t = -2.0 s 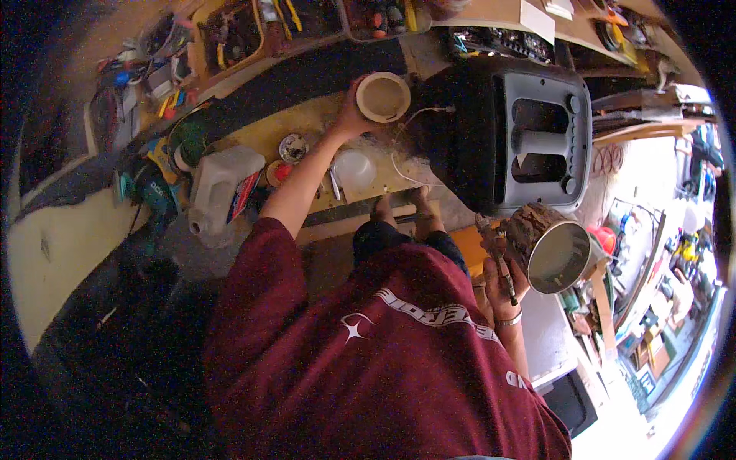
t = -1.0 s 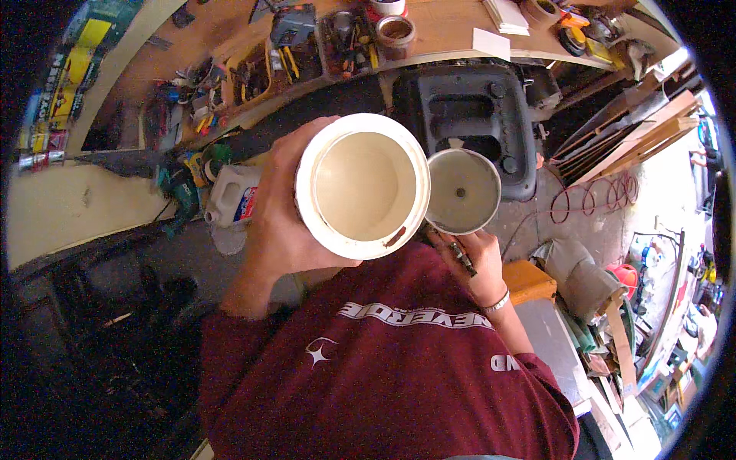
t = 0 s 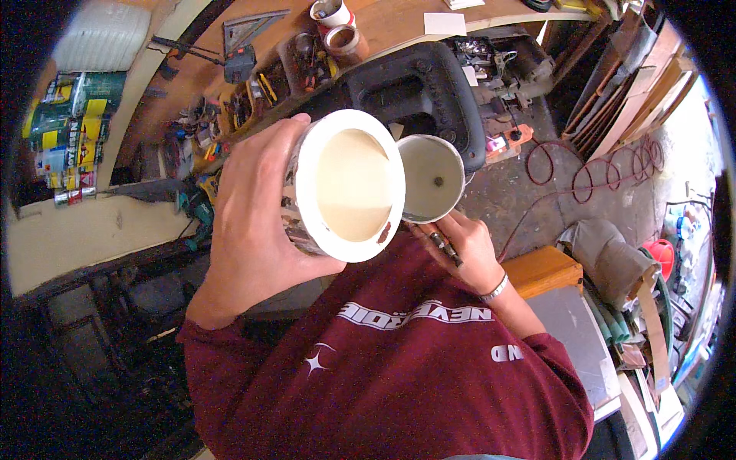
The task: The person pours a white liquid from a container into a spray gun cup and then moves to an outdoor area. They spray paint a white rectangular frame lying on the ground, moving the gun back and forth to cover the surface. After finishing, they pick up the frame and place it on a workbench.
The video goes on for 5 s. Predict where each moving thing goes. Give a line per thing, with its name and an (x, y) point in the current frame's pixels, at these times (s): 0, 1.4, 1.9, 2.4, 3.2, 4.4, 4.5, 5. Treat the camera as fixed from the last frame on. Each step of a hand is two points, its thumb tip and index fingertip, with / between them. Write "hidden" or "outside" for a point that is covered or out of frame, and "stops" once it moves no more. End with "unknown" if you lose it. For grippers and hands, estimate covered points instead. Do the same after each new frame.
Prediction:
white paint can: (345, 186) (336, 208) (330, 211) (324, 207) (281, 213) (321, 138) (328, 138) (335, 143)
spray gun with metal cup: (431, 192) (416, 204) (412, 204) (412, 203) (400, 200) (463, 230) (468, 233) (471, 232)
left hand: (331, 234)/(306, 117) (319, 256)/(296, 141) (317, 257)/(290, 143) (317, 258)/(268, 145) (309, 252)/(237, 181) (336, 155)/(309, 129) (344, 155)/(316, 128) (350, 161)/(326, 131)
right hand: (419, 237)/(424, 218) (406, 247)/(410, 230) (407, 248)/(408, 229) (401, 247)/(406, 230) (388, 238)/(389, 227) (414, 251)/(419, 233) (412, 255)/(420, 235) (420, 255)/(426, 235)

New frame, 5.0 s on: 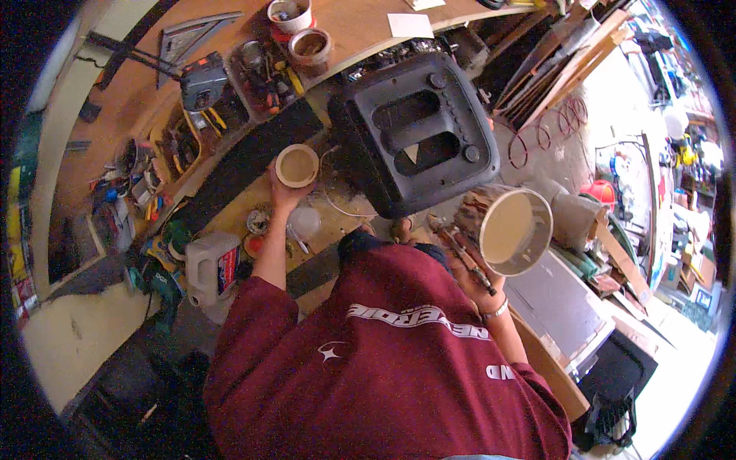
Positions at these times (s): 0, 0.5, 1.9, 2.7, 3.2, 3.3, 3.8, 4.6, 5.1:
spray gun with metal cup: (492, 233) (530, 209) (546, 172) (622, 196) (646, 165) (650, 159) (689, 139) (696, 125) (691, 117)
round whitish cup lid: (304, 222) (304, 222) (634, 181) (652, 178) (664, 154) (667, 149) (696, 138) hidden (696, 112)
red air hose: (545, 131) (545, 131) (545, 131) (545, 131) (545, 131) (545, 131) (643, 133) (622, 145) (626, 142)
left hand: (314, 183)/(283, 155) (241, 201)/(231, 196) (514, 231)/(438, 119) (658, 194)/(672, 183) (671, 167)/(677, 160) (675, 163)/(679, 155) (653, 181)/(652, 160) (592, 124)/(584, 125) (604, 122)/(597, 123)
right hand: (449, 266)/(451, 246) (491, 233)/(490, 217) (520, 196)/(526, 184) (620, 190)/(623, 184) (645, 161)/(647, 160) (648, 154)/(650, 154) (682, 135)/(680, 134) (693, 123)/(690, 119) (688, 116)/(686, 113)

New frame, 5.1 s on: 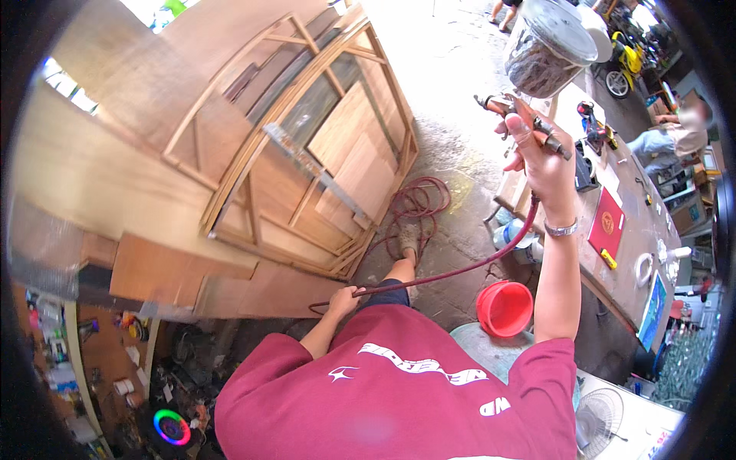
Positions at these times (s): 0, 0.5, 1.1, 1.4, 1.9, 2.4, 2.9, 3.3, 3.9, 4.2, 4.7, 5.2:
spray gun with metal cup: (532, 92) (557, 30) outside outside outside outside outside outside outside outside outside outside
round whitish cup lid: (560, 29) (579, 3) outside outside outside outside outside outside outside outside outside outside
red air hose: (437, 277) (484, 159) (486, 68) (481, 36) (460, 4) outside outside outside outside outside outside outside
left hand: (364, 288)/(356, 297) (393, 210)/(383, 216) (410, 156)/(403, 164) (427, 111)/(423, 119) (434, 81)/(433, 89) (429, 43)/(429, 49) (437, 31)/(439, 37) (441, 34)/(444, 40) (436, 30)/(432, 37) outside outside (386, 17)/(388, 19)
right hand: (509, 116)/(504, 103) (554, 38)/(543, 43) outside outside outside outside outside outside outside outside outside outside

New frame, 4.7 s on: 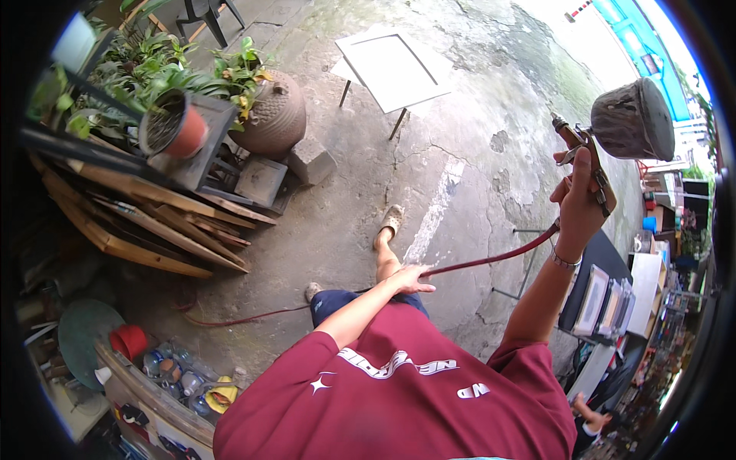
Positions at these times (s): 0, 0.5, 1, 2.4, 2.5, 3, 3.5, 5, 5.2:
spray gun with metal cup: (600, 138) (541, 96) (473, 111) (518, 94) (511, 98) (502, 94) (495, 98) (494, 93) (504, 87)
round whitish cup lid: (657, 120) (559, 77) (486, 91) (531, 79) (524, 83) (513, 78) (508, 82) (503, 77) (513, 71)
red air hose: (466, 264) (448, 181) (404, 185) (447, 145) (447, 150) (443, 145) (430, 148) (436, 144) (443, 136)
left hand: (432, 290)/(429, 275) (350, 231)/(339, 237) (318, 238)/(311, 242) (374, 196)/(365, 206) (370, 197)/(361, 207) (366, 189)/(357, 197) (355, 192)/(345, 201) (370, 186)/(363, 192) (376, 179)/(369, 187)
right hand: (577, 148)/(569, 143) (530, 104)/(530, 103) (463, 121)/(462, 123) (506, 96)/(504, 97) (503, 102)/(501, 103) (494, 98)/(492, 101) (486, 102)/(484, 104) (485, 99)/(484, 101) (494, 91)/(493, 92)

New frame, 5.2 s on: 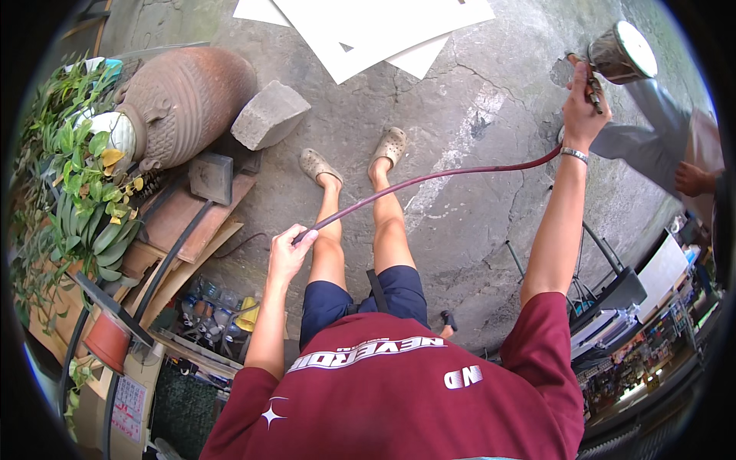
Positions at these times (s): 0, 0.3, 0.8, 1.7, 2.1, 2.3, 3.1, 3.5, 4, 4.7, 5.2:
spray gun with metal cup: (601, 67) (579, 59) (483, 74) (490, 53) (564, 35) (590, 44) (468, 92) (394, 135) (496, 77) (591, 77) (472, 108)
round whitish cup lid: (636, 48) (616, 36) (516, 30) (513, 3) (591, 5) (618, 18) (503, 48) (415, 81) (525, 34) (627, 61) (507, 71)
red air hose: (425, 176) (413, 178) (354, 198) (367, 194) (410, 170) (418, 169) (342, 211) (325, 227) (366, 206) (415, 181) (348, 217)
left hand: (315, 232)/(308, 239) (302, 231)/(295, 240) (266, 236)/(259, 244) (284, 239)/(275, 242) (303, 229)/(295, 236) (308, 229)/(301, 235) (259, 244)/(253, 250) (258, 250)/(250, 254) (283, 245)/(275, 248) (303, 235)/(297, 241) (261, 242)/(254, 253)
right hand: (578, 65)/(575, 61) (558, 63)/(554, 60) (453, 97)/(458, 93) (463, 71)/(468, 70) (539, 42)/(536, 54) (563, 44)/(562, 49) (436, 115)/(441, 110) (373, 160)/(381, 156) (469, 97)/(475, 95) (567, 76)/(563, 74) (444, 127)/(448, 125)

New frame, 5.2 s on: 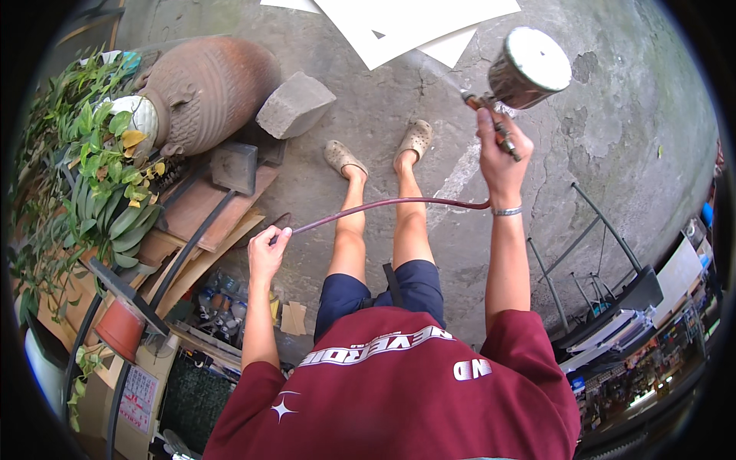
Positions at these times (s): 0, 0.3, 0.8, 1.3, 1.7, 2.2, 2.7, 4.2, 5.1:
spray gun with metal cup: (506, 94) (441, 131) (497, 89) (579, 56) (618, 63) (498, 88) (444, 98) (507, 36) (532, 23)
round whitish cup lid: (538, 59) (463, 85) (521, 49) (603, 31) (649, 49) (529, 53) (457, 51) outside outside
red air hose: (382, 202) (357, 220) (390, 200) (447, 165) (459, 153) (381, 197) (366, 210) (397, 178) (409, 172)
left hand: (288, 229)/(280, 241) (280, 233)/(269, 246) (300, 229)/(290, 241) (330, 217)/(319, 231) (336, 212)/(326, 224) (285, 218)/(277, 236) (287, 224)/(275, 238) (300, 215)/(289, 230) (310, 218)/(301, 230)
right hand: (480, 112)/(483, 111) (416, 156)/(423, 152) (470, 107)/(479, 111) (556, 59)/(556, 61) (596, 57)/(593, 54) (473, 108)/(476, 107) (424, 125)/(431, 121) (481, 58)/(485, 55) (508, 34)/(509, 33)

